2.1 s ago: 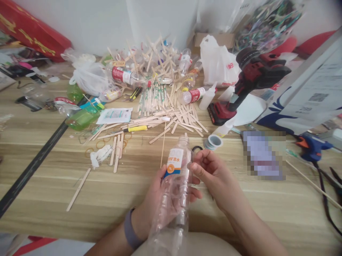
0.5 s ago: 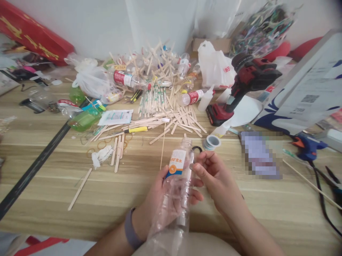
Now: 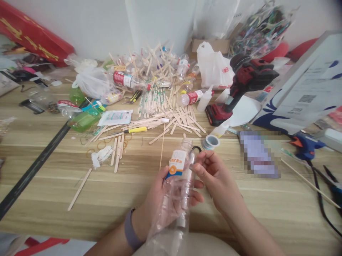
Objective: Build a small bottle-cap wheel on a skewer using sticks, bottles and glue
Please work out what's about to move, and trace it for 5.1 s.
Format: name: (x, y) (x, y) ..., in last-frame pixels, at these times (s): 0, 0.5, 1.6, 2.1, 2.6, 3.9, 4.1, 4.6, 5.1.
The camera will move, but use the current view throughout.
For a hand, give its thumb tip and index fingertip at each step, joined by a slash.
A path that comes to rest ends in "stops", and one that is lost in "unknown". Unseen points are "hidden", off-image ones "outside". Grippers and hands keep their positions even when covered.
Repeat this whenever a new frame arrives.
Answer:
clear plastic bottle with white, orange and blue label: (173, 201) (174, 203) (172, 217) (169, 215) (159, 210) (133, 196) (131, 198) (129, 203) (129, 203)
wooden skewer with white bottle cap: (162, 146) (162, 146) (162, 146) (162, 146) (162, 146) (162, 146) (162, 146) (162, 146) (159, 155)
thin pale string: hidden hidden hidden hidden (249, 160) (169, 139) (160, 147) (161, 159) (162, 169)
left hand: (172, 166)/(195, 175) (172, 166)/(194, 180) (176, 190)/(215, 232) (170, 190)/(186, 222) (151, 212)/(187, 195) (139, 170)/(127, 151) (139, 161)/(133, 146) (154, 155)/(151, 164) (159, 176)/(154, 183)
right hand: (192, 161)/(199, 161) (194, 163)/(200, 160) (217, 192)/(225, 205) (234, 195)/(219, 202) (262, 153)/(260, 157) (169, 135)/(172, 139) (160, 140)/(163, 142) (163, 142)/(167, 149) (158, 142)/(160, 140)

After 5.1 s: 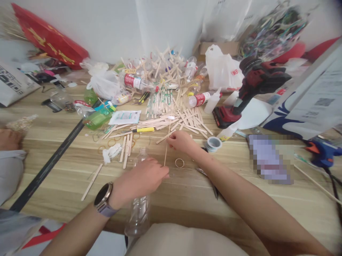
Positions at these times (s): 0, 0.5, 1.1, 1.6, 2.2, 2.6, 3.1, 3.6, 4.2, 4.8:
wooden skewer with white bottle cap: (166, 154) (172, 156) (172, 158) (165, 157) (165, 176) (167, 180) (159, 181) (158, 183) (158, 190) (163, 186)
thin pale string: (169, 167) (169, 176) (169, 148) (167, 143) hidden hidden hidden hidden hidden hidden
left hand: (166, 174)/(161, 181) (166, 170)/(160, 177) (167, 142)/(167, 150) (166, 140)/(166, 148) (167, 138)/(168, 147) (173, 139)/(174, 146) (167, 131)/(173, 136) (167, 132)/(171, 140) (168, 143)/(169, 150) (169, 158)/(169, 165)
right hand: (165, 142)/(166, 140) (168, 141)/(169, 139) (169, 150)/(171, 154) (165, 146)/(165, 145) (164, 146)/(166, 149) (163, 156)/(166, 160) (157, 178)/(154, 173) (171, 149)/(166, 151) (165, 152)/(169, 156) (171, 163)/(170, 163)

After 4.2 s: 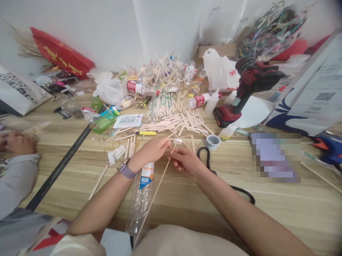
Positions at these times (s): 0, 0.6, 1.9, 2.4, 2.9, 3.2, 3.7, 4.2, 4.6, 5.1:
clear plastic bottle with white, orange and blue label: (142, 193) (142, 193) (142, 193) (141, 190) (136, 182) (145, 194) stops
wooden skewer with white bottle cap: (159, 186) (163, 185) (167, 178) (165, 180) (166, 179) (167, 178) (170, 178) stops
left hand: (169, 143)/(170, 150) (170, 158)/(170, 165) (168, 147)/(168, 148) (151, 172)/(147, 146) (155, 148)/(156, 141) (165, 155)/(171, 163) (174, 156)/(174, 161) (177, 157)/(175, 162) (177, 155)/(179, 160) (177, 157)/(179, 160)
right hand: (166, 152)/(171, 156) (173, 162)/(171, 162) (180, 160)/(176, 161) (179, 160)/(176, 163) (180, 159)/(178, 162) (183, 157)/(180, 160) (184, 157)/(180, 160) (183, 159)/(178, 161) (184, 159)/(179, 161) (184, 157)/(180, 159)

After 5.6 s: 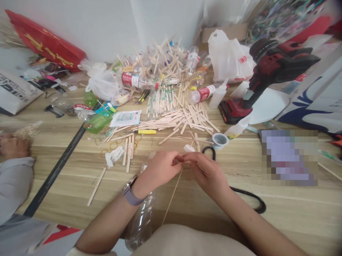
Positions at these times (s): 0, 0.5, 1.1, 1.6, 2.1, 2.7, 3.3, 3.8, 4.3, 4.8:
wooden skewer with white bottle cap: (176, 186) (177, 186) (179, 186) (179, 188) (167, 193) (156, 199) (164, 201) (153, 199) (152, 197) (155, 199)
left hand: (183, 162)/(183, 165) (185, 158)/(182, 167) (193, 159)/(191, 167) (198, 162)/(189, 168) (184, 153)/(179, 162) (185, 155)/(176, 165) (181, 167)/(178, 167) (182, 167)/(179, 171) (183, 161)/(180, 169) (183, 163)/(181, 170)
right hand: (190, 161)/(183, 163) (189, 159)/(183, 155) (187, 151)/(177, 147) (189, 153)/(186, 158) (190, 161)/(185, 164) (193, 166)/(188, 169) (191, 168)/(189, 173) (186, 165)/(185, 171) (191, 158)/(190, 160) (187, 165)/(184, 166)

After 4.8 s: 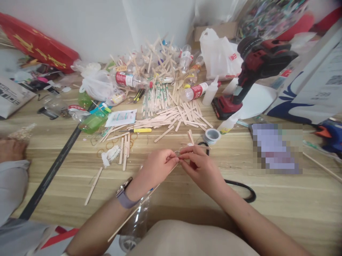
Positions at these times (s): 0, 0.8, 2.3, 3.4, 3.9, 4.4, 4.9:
wooden skewer with white bottle cap: (151, 194) (150, 196) (149, 195) (148, 194) (157, 197) (164, 198) (169, 197)
left hand: (178, 158)/(176, 165) (175, 160)/(175, 167) (177, 160)/(178, 163) (177, 159)/(179, 163) (183, 158)/(184, 162) stops
right hand: (182, 160)/(178, 161) (183, 162)/(180, 167) (185, 160)/(180, 163) (184, 159)/(179, 161) (189, 157)/(185, 161) (190, 157)/(188, 162) (191, 159)/(189, 163)

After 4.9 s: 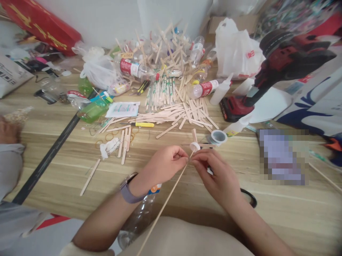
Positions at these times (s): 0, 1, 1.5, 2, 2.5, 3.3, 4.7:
wooden skewer with white bottle cap: (168, 198) (156, 192) (164, 194) (185, 198) (170, 197) (159, 196) (190, 202)
thin pale string: (189, 160) (193, 159) (194, 160) (198, 163) (197, 162) (197, 162) hidden
left hand: (188, 157)/(187, 162) (188, 158)/(190, 166) (190, 160)/(190, 167) (192, 165)/(192, 174) (196, 162)/(195, 173) (196, 159)/(195, 167) (191, 172)/(190, 168)
right hand: (196, 160)/(193, 164) (202, 153)/(201, 158) (203, 152)/(200, 159) (206, 151)/(203, 156) (207, 151)/(206, 156) (203, 154)/(201, 159) (198, 158)/(196, 161)

